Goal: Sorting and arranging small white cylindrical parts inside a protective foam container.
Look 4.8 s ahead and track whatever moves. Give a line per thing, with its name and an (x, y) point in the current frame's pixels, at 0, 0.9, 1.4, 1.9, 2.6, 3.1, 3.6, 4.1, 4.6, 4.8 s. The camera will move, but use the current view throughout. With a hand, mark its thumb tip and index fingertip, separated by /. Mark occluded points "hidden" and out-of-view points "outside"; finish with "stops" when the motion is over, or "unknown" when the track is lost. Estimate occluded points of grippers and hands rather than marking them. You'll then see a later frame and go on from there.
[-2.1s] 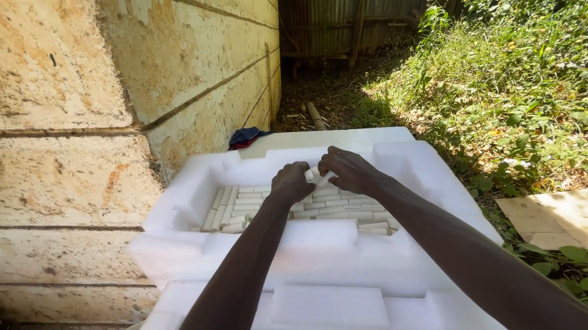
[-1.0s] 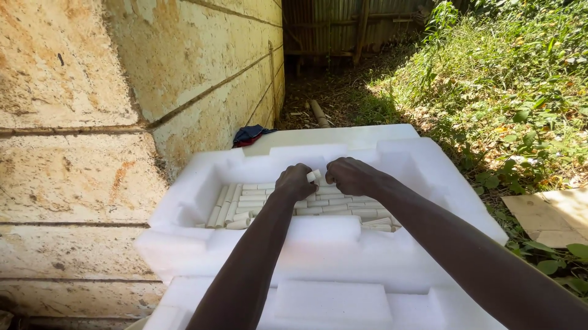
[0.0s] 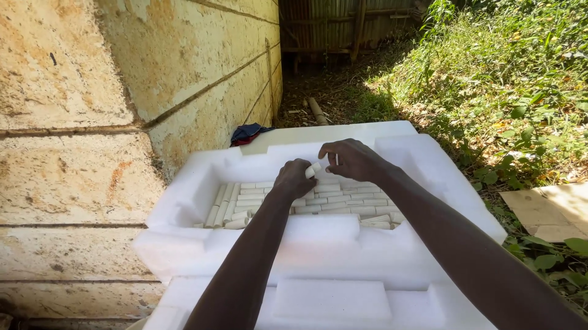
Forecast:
short white plastic tube: (312, 170) (349, 175) (349, 185) hidden hidden hidden hidden hidden hidden hidden
left hand: (313, 181)/(312, 173) (323, 176)/(325, 173) (320, 183)/(323, 173) (323, 175)/(325, 166) (309, 170)/(314, 164) (304, 166)/(307, 164) (306, 167)/(309, 168) (307, 258)/(315, 262) outside outside
right hand: (327, 170)/(322, 159) (362, 176)/(360, 169) (365, 184)/(360, 180) (329, 168)/(326, 159) (326, 197)/(330, 187) (322, 199)/(332, 191) (322, 186)/(333, 187) (356, 261)/(352, 257) outside outside

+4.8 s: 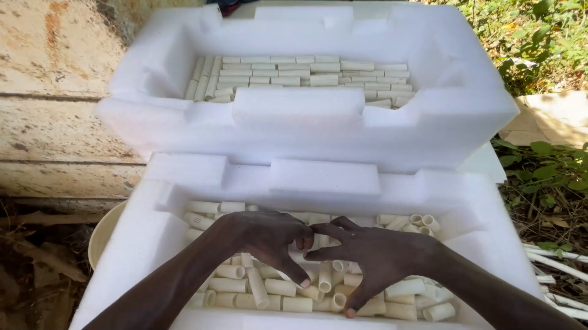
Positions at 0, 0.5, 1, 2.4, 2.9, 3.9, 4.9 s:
bunch of white plastic tubes: hidden hidden hidden (322, 254) (324, 253) (321, 209) (279, 169)
small handful of white plastic tubes: hidden hidden (364, 220) (366, 203) hidden hidden (366, 195)
left hand: (308, 285)/(305, 254) (308, 254)/(319, 221) (334, 276)/(350, 241) (362, 240)/(369, 237) (360, 249)/(360, 250) (349, 218)/(347, 238) (293, 152)/(317, 148)
right hand: (348, 316)/(302, 259) (357, 244)/(321, 227) (349, 221)/(352, 231) (344, 188)/(343, 201) (341, 208)/(334, 210) (341, 206)/(339, 208) (337, 214)/(339, 198)

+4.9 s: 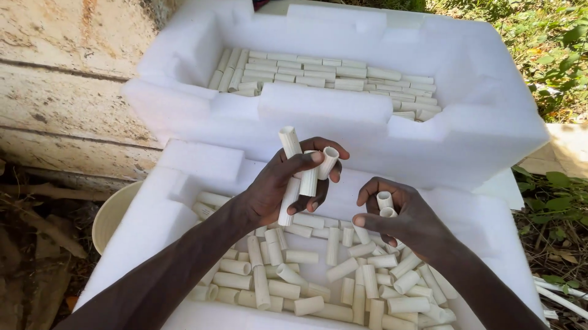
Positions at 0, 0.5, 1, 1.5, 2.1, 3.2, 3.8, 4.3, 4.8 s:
bunch of white plastic tubes: (304, 170) (306, 177) (304, 174) (286, 153) (317, 184) (327, 195) stops
small handful of white plastic tubes: (386, 205) (376, 234) (379, 244) (371, 260) (398, 205) (390, 53) hidden hidden (386, 49)
left hand: (321, 154)/(344, 152) (326, 162)/(342, 164) (323, 157)/(337, 167) (303, 137)/(323, 136) (345, 168)/(354, 178) (351, 193)/(344, 205) stops
right hand: (354, 222)/(357, 206) (371, 239)/(363, 225) (378, 255)/(369, 254) (367, 279)/(365, 267) (395, 194)/(378, 199) (388, 60)/(392, 48) (386, 74)/(386, 57) (383, 68)/(388, 50) (379, 61)/(381, 47)

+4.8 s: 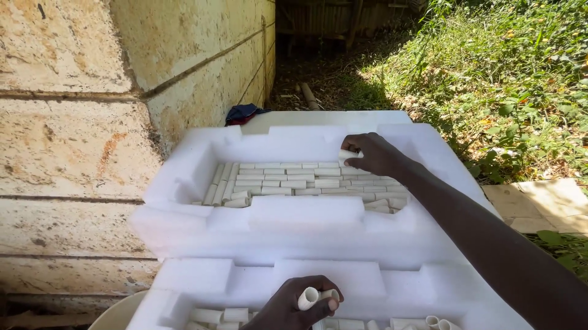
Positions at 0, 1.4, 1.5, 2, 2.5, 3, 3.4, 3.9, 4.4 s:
small handful of white plastic tubes: (350, 155) (322, 183) (322, 182) (326, 174) (331, 173) (335, 176) (328, 176) (324, 166) (333, 161)
right hand: (346, 164)/(346, 153) (332, 180)/(328, 175) (328, 178)/(327, 174) (330, 182)/(336, 171) (331, 181)/(332, 169) (331, 189)/(335, 176) (322, 190)/(329, 181) (314, 171)/(327, 171) (337, 167)/(322, 157)

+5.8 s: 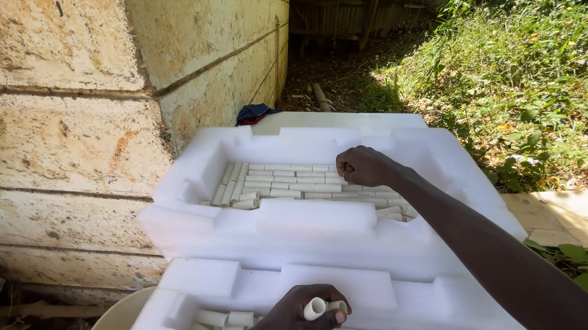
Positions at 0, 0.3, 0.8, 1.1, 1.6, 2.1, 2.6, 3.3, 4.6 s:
bunch of white plastic tubes: (323, 309) (322, 309) (319, 199) (327, 119) (342, 127) (352, 139) (354, 144) (352, 144) (353, 155)
short white plastic tube: hidden hidden hidden (343, 124) (360, 138) (382, 161) (372, 185) (359, 188) (360, 188)
left hand: (347, 313)/(341, 317) (346, 314)/(340, 318) (346, 187)/(349, 195) (338, 100)/(340, 114) (359, 113)/(354, 132) (365, 139)/(356, 144) (360, 150)/(355, 150) (358, 148)/(353, 147) (350, 162)/(343, 156)
right hand: (352, 175)/(347, 178) (352, 171)/(346, 176) (338, 151)/(338, 157) (349, 133)/(347, 123) (354, 145)/(352, 140) (387, 169)/(387, 161) (374, 190)/(377, 181) (363, 189)/(360, 178) (359, 160)/(354, 150)

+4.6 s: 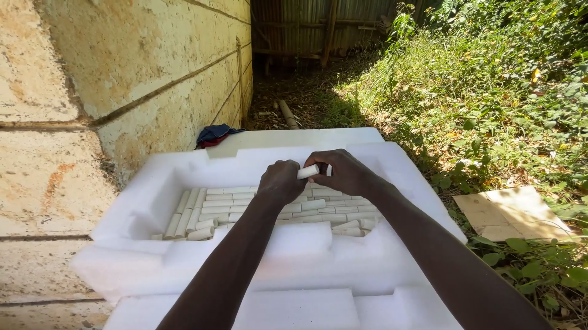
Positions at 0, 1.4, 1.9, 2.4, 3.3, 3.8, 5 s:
bunch of white plastic tubes: (306, 172) (300, 191) (300, 194) (303, 186) (308, 171) hidden (289, 176)
short white plastic tube: (309, 171) (319, 197) (316, 197) (320, 200) stops
short white plastic tube: hidden hidden hidden hidden (314, 168) (348, 179) hidden
left hand: (303, 180)/(297, 174) (301, 205)/(299, 193) (302, 207)/(301, 194) (302, 206)/(300, 193) (313, 159)/(312, 159) (314, 157)/(307, 166) (277, 126)/(306, 134)
right hand: (310, 178)/(305, 169) (331, 195)/(327, 188) (325, 193)/(321, 191) (322, 196)/(317, 196) (311, 177)/(310, 168) (351, 181)/(352, 174) (296, 182)/(297, 182)

